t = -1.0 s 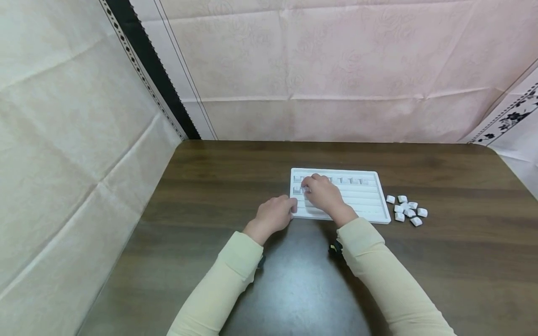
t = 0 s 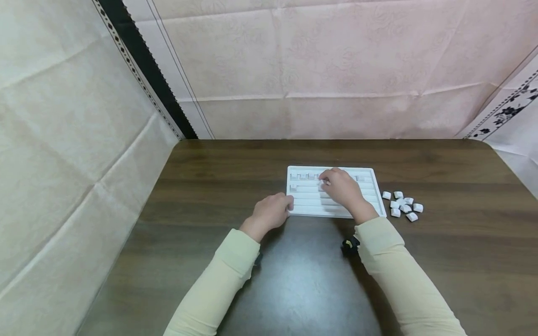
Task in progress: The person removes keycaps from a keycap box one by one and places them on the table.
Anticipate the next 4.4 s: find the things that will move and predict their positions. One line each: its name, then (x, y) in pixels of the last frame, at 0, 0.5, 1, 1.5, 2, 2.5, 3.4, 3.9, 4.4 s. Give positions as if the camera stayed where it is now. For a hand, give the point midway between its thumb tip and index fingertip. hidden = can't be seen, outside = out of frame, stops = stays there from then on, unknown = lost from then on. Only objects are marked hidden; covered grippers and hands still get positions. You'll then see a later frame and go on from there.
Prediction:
white keycap: (322, 182) (342, 181) (366, 183) (384, 183) (388, 186) stops
right hand: (319, 183) (340, 182) (363, 184) (382, 183) (386, 187) (388, 183) (349, 176) (330, 179) (304, 182)

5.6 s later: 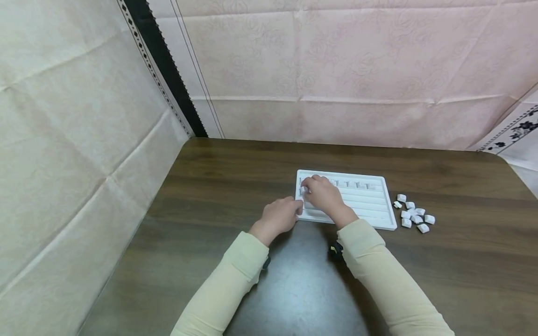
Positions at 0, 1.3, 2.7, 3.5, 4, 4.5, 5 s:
white keycap: (304, 190) (348, 189) (426, 202) (431, 206) stops
right hand: (302, 190) (342, 190) (425, 202) (430, 207) (432, 204) (424, 191) (393, 183)

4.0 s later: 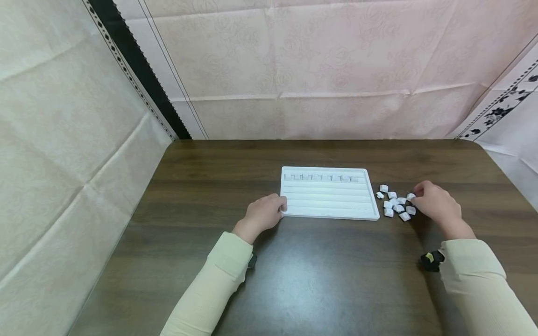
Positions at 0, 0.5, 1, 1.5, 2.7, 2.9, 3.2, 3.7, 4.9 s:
white keycap: (355, 178) (355, 178) (355, 178) (355, 178) (353, 179) (353, 178) (356, 177) (370, 176) (400, 190)
right hand: (412, 194) (403, 181) (374, 175) (351, 178) (351, 179) (351, 178) (354, 178) (369, 176) (397, 190)

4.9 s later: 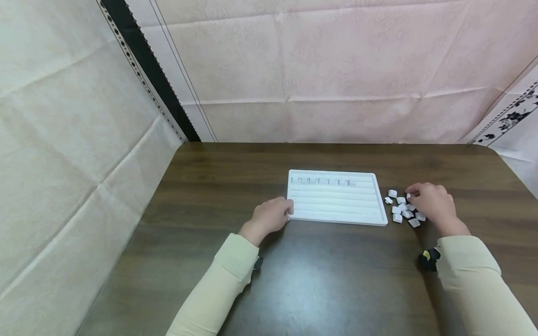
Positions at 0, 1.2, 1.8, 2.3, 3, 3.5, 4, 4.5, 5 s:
white keycap: (352, 183) (352, 183) (352, 183) (352, 182) (352, 182) (355, 181) (374, 182) (394, 185) (400, 188)
right hand: (407, 194) (387, 180) (358, 180) (349, 183) (349, 183) (353, 182) (372, 183) (391, 185) (399, 188)

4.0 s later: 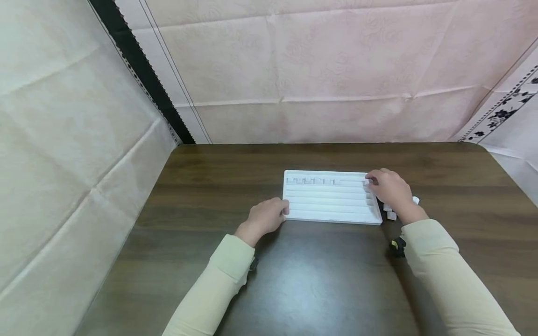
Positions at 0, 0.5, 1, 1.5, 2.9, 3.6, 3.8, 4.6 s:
white keycap: (368, 181) (387, 183) (393, 186) (395, 189) hidden (396, 191) stops
right hand: (366, 182) (384, 184) (392, 186) (393, 188) (356, 175) (336, 181) (335, 182) (338, 180)

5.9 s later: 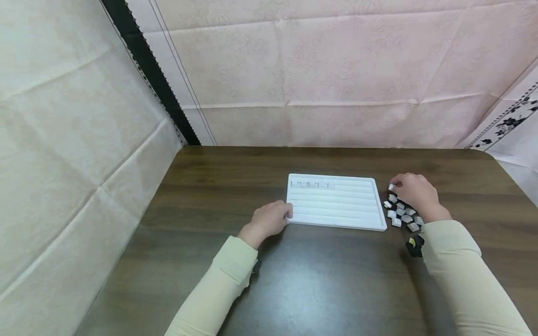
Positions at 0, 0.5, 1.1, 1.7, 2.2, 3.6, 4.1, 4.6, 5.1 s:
white keycap: (332, 186) (332, 186) (332, 186) (332, 186) (332, 186) (332, 184) (356, 181) (377, 185) (383, 191)
right hand: (390, 186) (389, 191) (382, 178) (359, 179) (342, 184) (330, 184) (353, 181) (376, 186) (379, 191)

